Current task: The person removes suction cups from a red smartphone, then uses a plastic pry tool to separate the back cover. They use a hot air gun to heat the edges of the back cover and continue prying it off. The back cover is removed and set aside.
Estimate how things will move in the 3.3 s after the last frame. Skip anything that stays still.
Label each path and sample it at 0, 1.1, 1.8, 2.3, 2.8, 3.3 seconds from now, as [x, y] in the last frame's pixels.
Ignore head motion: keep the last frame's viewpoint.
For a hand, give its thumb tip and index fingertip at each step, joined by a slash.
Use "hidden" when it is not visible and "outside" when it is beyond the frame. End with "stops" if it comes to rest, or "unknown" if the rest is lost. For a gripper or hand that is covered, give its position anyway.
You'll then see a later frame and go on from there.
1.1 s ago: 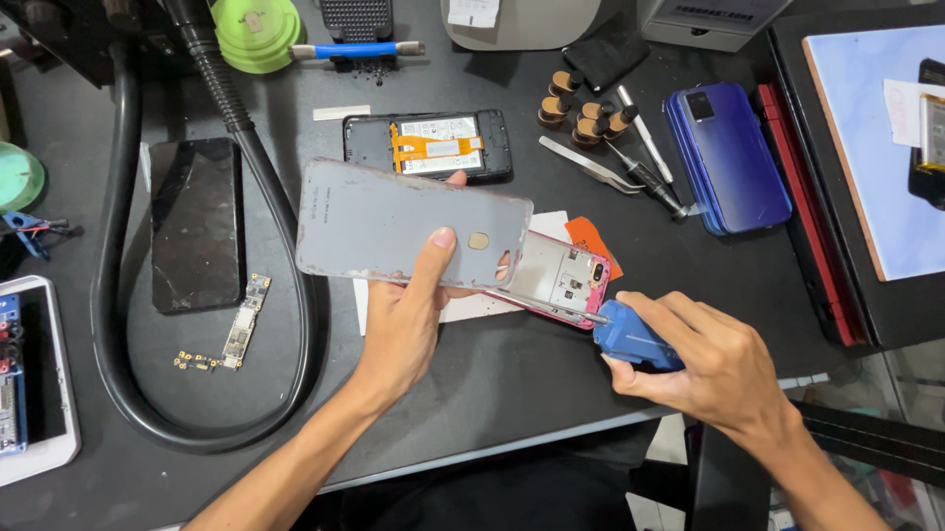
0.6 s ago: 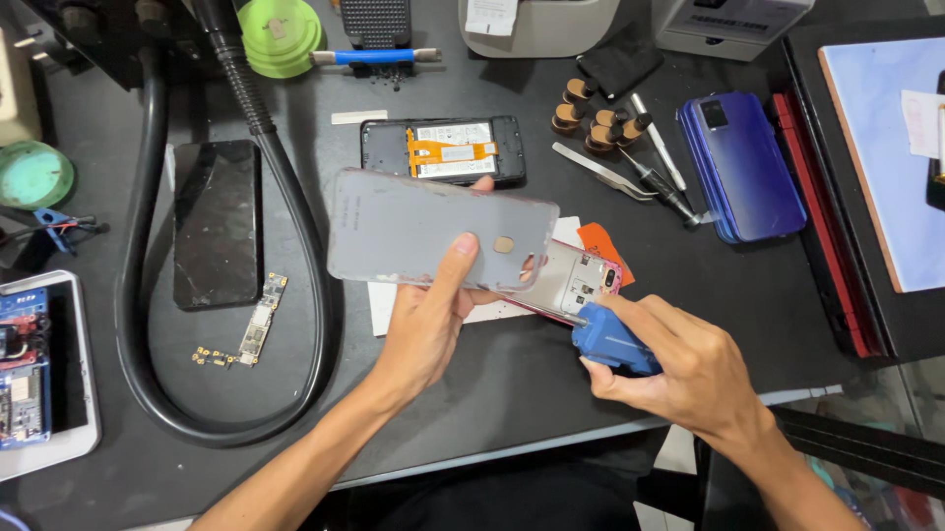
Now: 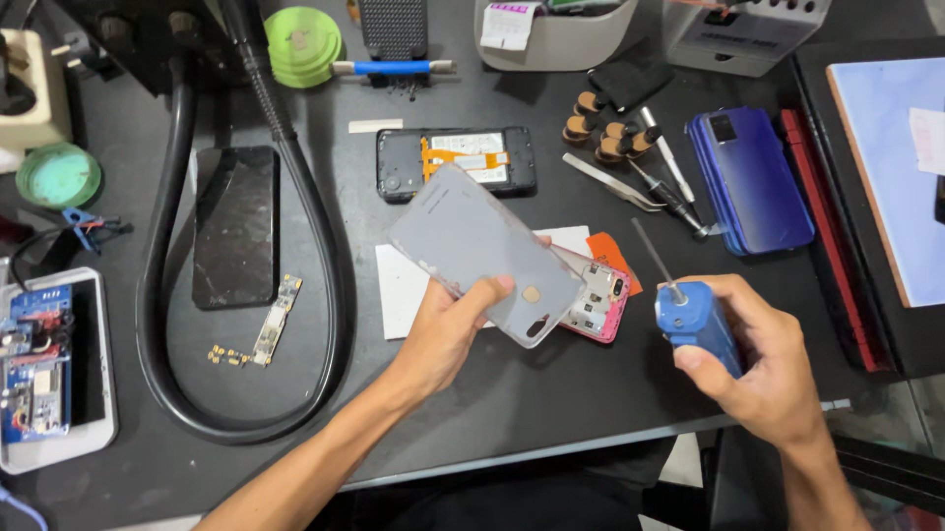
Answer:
blue electric glue remover tool: [698, 327] [625, 334] [625, 337] [628, 337] [630, 337] [609, 335]
left hand: [506, 277]/[521, 234] [527, 291]/[524, 213] [522, 289]/[516, 211] [518, 288]/[513, 206] [516, 302]/[515, 211] [522, 307]/[526, 221]
right hand: [670, 351]/[674, 292] [594, 347]/[617, 291] [594, 358]/[616, 296] [598, 354]/[622, 297] [597, 358]/[620, 300] [585, 355]/[605, 299]

